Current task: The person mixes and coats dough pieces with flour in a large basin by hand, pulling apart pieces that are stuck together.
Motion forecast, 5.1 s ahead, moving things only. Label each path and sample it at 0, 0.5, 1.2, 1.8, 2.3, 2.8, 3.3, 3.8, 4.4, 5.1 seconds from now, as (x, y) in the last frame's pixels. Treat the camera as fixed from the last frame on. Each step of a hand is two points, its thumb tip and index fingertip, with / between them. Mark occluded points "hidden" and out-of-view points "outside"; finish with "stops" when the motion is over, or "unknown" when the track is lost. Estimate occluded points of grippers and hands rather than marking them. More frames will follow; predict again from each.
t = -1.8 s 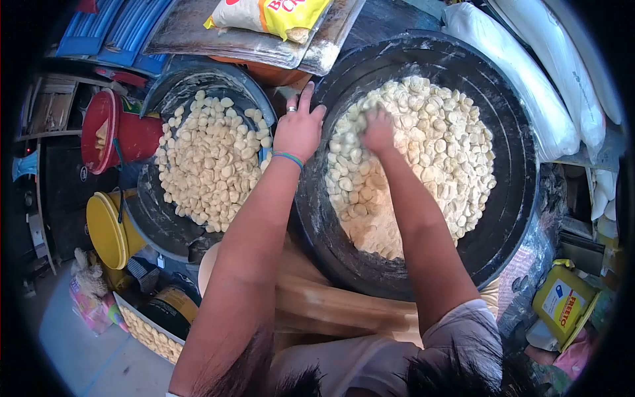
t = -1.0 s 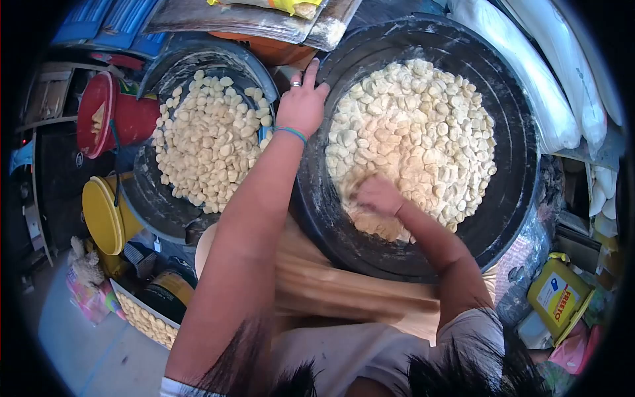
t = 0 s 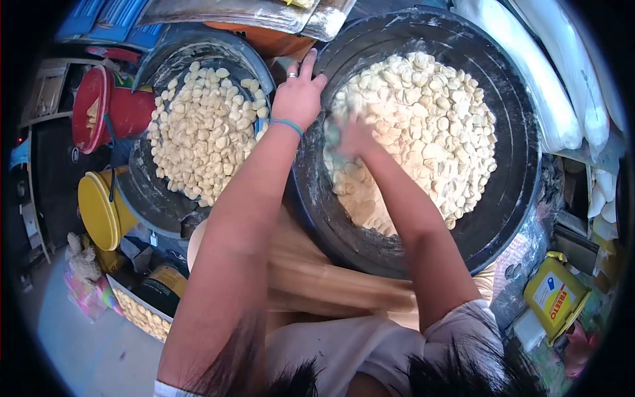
pile of floured dough pieces: (415, 141) (413, 141) (410, 140) (424, 163) (424, 163) (415, 154) (413, 155) (412, 156) (411, 146) (410, 145)
left hand: (313, 89)/(319, 83) (312, 89)/(319, 83) (312, 90)/(320, 82) (364, 195)/(351, 160) (344, 213)/(352, 208) (336, 180)/(342, 169) (341, 183)/(345, 173) (350, 192)/(353, 173) (317, 152)/(310, 136) (315, 149)/(308, 138)
right hand: (330, 153)/(334, 117) (346, 131)/(338, 119) (341, 195)/(332, 176) (365, 212)/(371, 189) (400, 196)/(399, 194) (341, 206)/(343, 189) (358, 205)/(356, 184) (397, 147)/(401, 129) (365, 195)/(366, 168) (371, 169)/(371, 150)

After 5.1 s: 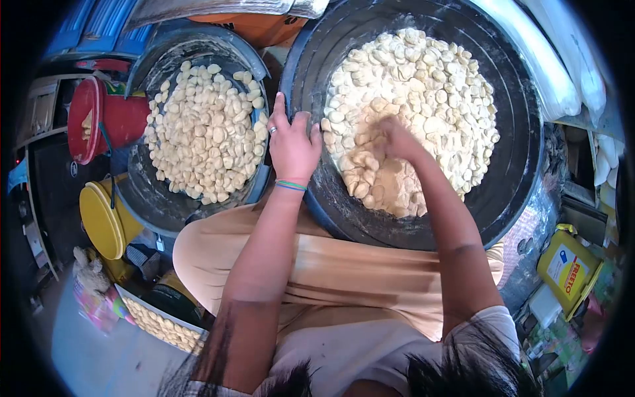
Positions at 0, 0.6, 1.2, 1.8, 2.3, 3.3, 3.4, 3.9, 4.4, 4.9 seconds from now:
pile of floured dough pieces: (411, 119) (411, 119) (413, 118) (411, 115) (410, 116) (412, 122) (412, 124) (418, 130) (414, 124) (414, 125)
right hand: (374, 147)/(371, 128) (385, 153)/(389, 129) (363, 63)/(375, 42) (347, 86)/(358, 63) (354, 99)/(361, 76) (343, 168)/(335, 148) (349, 156)/(342, 137) (380, 115)/(363, 100) (356, 127)/(357, 113) (349, 169)/(340, 150)

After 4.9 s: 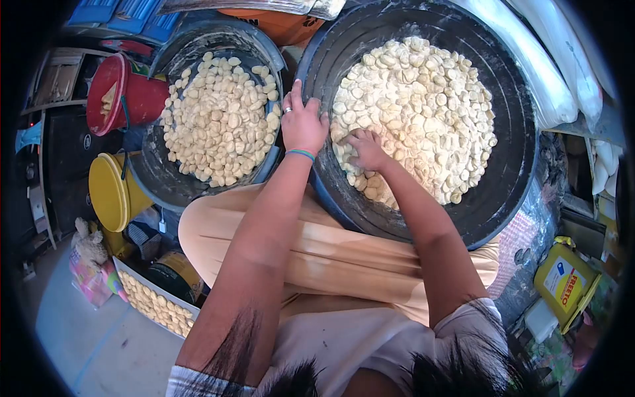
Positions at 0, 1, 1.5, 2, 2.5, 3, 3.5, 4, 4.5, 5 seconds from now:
pile of floured dough pieces: (414, 121) (414, 118) (418, 118) (419, 121) (422, 122) (424, 131) (424, 131) (416, 118) (443, 133) (427, 128)
handful of dough pieces: hidden hidden hidden hidden (372, 166) (261, 109) (213, 103) hidden hidden hidden
cluster of stuck dough pieces: hidden hidden hidden hidden hidden hidden hidden hidden (385, 113) (363, 114)
left hand: (324, 117)/(317, 107) (314, 109)/(314, 99) (315, 106)/(315, 99) (380, 129)/(364, 110) (363, 171)/(371, 146) (266, 118)/(248, 79) (198, 83)/(185, 61) (309, 87)/(311, 67) (386, 117)/(388, 99) (361, 121)/(362, 105)
right hand: (352, 159)/(345, 141) (392, 144)/(390, 129) (348, 178)/(340, 149) (360, 157)/(375, 131) (377, 179)/(378, 153) (264, 124)/(275, 80) (240, 110)/(232, 100) (359, 123)/(359, 112) (385, 129)/(395, 111) (358, 131)/(364, 116)

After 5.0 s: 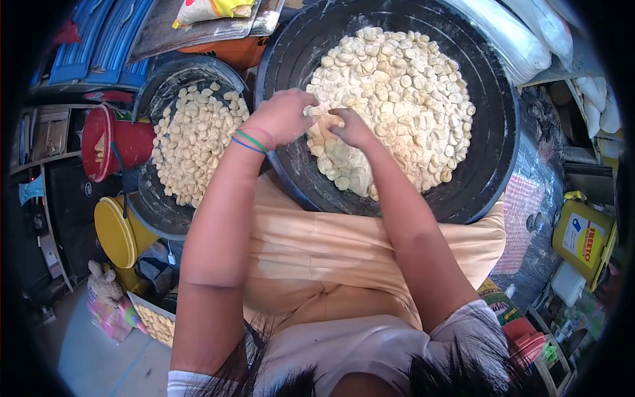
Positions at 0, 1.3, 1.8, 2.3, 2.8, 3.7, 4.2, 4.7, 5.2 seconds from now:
cluster of stuck dough pieces: (314, 112) (321, 98) (298, 101) (340, 157) (344, 133) (317, 143) (395, 174) (403, 160) (384, 151)
left hand: (312, 120)/(312, 104) (325, 114)/(323, 90) (301, 117)/(299, 87) (341, 171)/(339, 138) (344, 146)/(343, 120) (320, 154)/(316, 126) (395, 181)/(398, 166) (385, 161)/(400, 142) (398, 162)/(396, 150)
right hand: (326, 131)/(330, 116) (320, 154)/(336, 138) (385, 171)/(393, 157) (368, 190)/(383, 170) (363, 192)/(375, 172) (373, 196)/(366, 178) (390, 195)/(388, 155) (436, 158)/(439, 137) (426, 149)/(429, 124)

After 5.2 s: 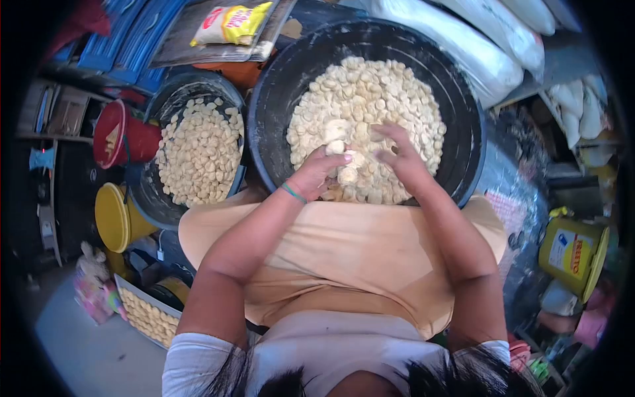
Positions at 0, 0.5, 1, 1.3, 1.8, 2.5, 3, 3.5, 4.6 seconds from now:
cluster of stuck dough pieces: (339, 151) (341, 188) (347, 184) hidden hidden hidden hidden hidden hidden
sticky lump of dough pieces: hidden hidden hidden hidden (332, 170) (332, 167) (327, 166) (339, 162) (333, 153)
left hand: (349, 158)/(351, 151) (341, 174)/(344, 166) (346, 180)/(347, 172) (327, 178)/(316, 165) (334, 158)/(330, 152) (330, 152)/(332, 154) (330, 154)/(337, 155) (335, 156)/(336, 160) (336, 152)/(331, 154)
right hand: (373, 148)/(377, 129) (362, 185)/(361, 157) (350, 198)/(352, 179) (353, 215)/(362, 204) (341, 176)/(348, 162) (344, 171)/(339, 160) (335, 174)/(334, 158) (358, 152)/(357, 149) (350, 140)/(348, 145)

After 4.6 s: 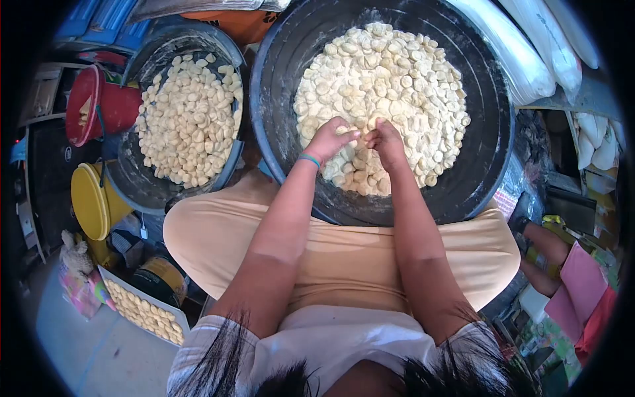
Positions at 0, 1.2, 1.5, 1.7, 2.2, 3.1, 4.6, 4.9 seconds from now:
small stuck dough pieces: hidden hidden hidden hidden hidden hidden (351, 130) (354, 118)
left hand: (359, 134)/(350, 133) (345, 140)/(355, 127) (352, 136)/(351, 127) (358, 131)/(356, 133) (340, 116)/(339, 115) (322, 129)/(321, 122) (344, 132)/(346, 124) (357, 121)/(354, 116)
right hand: (376, 121)/(371, 125) (385, 126)/(377, 128) (347, 151)/(347, 133) (359, 144)/(359, 129) (390, 142)/(388, 129) (324, 158)/(328, 137) (355, 135)/(358, 125) (382, 117)/(385, 117)

